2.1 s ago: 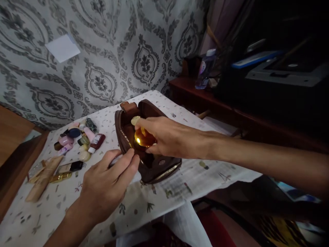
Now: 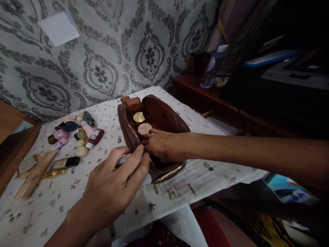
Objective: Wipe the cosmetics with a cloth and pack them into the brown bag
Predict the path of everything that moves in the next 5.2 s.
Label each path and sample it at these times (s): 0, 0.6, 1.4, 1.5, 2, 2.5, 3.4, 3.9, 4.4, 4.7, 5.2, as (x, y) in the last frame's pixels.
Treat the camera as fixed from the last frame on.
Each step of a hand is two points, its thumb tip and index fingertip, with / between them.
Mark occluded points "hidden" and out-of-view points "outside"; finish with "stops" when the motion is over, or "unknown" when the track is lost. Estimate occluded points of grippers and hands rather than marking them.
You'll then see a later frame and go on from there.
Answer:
amber jar with gold lid: hidden hidden hidden hidden hidden (146, 125) (150, 124) (149, 125) (148, 111) (145, 120) hidden

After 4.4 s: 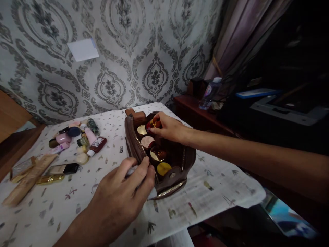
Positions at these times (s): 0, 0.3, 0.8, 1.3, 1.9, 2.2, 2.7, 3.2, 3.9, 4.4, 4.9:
amber jar with gold lid: (153, 125) (150, 133) hidden hidden hidden hidden hidden hidden hidden hidden hidden
right hand: (151, 129)/(153, 122) (148, 144)/(146, 134) (154, 170)/(156, 171) (152, 164)/(149, 163) (145, 156)/(140, 151) (141, 153)/(136, 150) (144, 160)/(138, 153) (146, 150)/(141, 147) (146, 154)/(140, 153) (141, 141)/(132, 135) (140, 139)/(133, 133)

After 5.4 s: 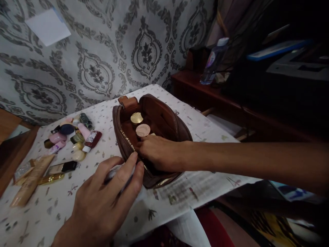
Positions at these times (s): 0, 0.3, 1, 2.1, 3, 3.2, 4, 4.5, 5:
amber jar with gold lid: hidden (145, 149) (147, 156) (147, 156) hidden hidden (135, 127) (136, 126) (132, 116)
brown leather bag: (152, 141) (153, 140) (157, 139) (143, 130) (136, 137) (136, 136) (137, 134) (137, 135) (135, 136)
white cloth: (116, 174) (119, 172) (111, 111) (100, 104) (114, 147) stops
left hand: (127, 182)/(142, 166) (115, 167)/(133, 153) (118, 115)/(114, 118) (107, 108)/(101, 112) (120, 144)/(124, 139) (120, 145)/(124, 138) stops
right hand: (148, 157)/(143, 160) (147, 151)/(138, 153) (163, 103)/(159, 106) (151, 98)/(149, 101) (141, 147)/(136, 149) (138, 150)/(133, 149) (135, 134)/(140, 129) (134, 132)/(140, 128) (131, 124)/(134, 117)

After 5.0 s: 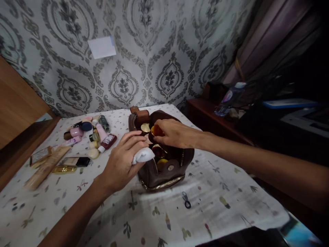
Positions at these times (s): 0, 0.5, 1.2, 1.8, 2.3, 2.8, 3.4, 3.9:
amber jar with gold lid: (157, 130) (151, 129) (149, 132) stops
white cloth: (143, 156) (143, 156) (144, 156) (114, 169) (100, 163) (98, 162) (92, 160) (73, 153)
left hand: (149, 155)/(151, 149) (146, 155)/(151, 150) (145, 154)/(150, 149) (115, 168)/(125, 159) (101, 167)/(102, 164) (98, 166)/(100, 162) (90, 164)/(93, 157) (73, 156)/(73, 149)
right hand: (154, 137)/(156, 131) (148, 138)/(150, 131) (149, 138)/(150, 130) (146, 129)/(154, 137) (100, 191)/(103, 199) (97, 190)/(98, 197) (95, 192)/(98, 198) (94, 193)/(98, 199)

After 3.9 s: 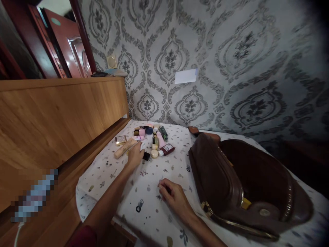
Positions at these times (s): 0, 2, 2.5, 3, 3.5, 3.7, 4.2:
white cloth: (142, 147) (155, 128) (155, 181) (145, 180) (144, 178) (149, 182) (148, 176)
round pink jar: hidden hidden (176, 185) (163, 185) (159, 190) (164, 192) (160, 190)
left hand: (143, 149)/(143, 144) (161, 124)/(159, 118) (164, 177)/(167, 170) (148, 188)/(149, 170) (143, 182)/(149, 172) (149, 186)/(160, 176) (144, 180)/(151, 169)
right hand: (160, 186)/(161, 193) (164, 187)/(161, 181) (161, 191)/(165, 168) (162, 185)/(161, 176) (158, 190)/(156, 180) (156, 189)/(157, 186) (157, 191)/(155, 179)

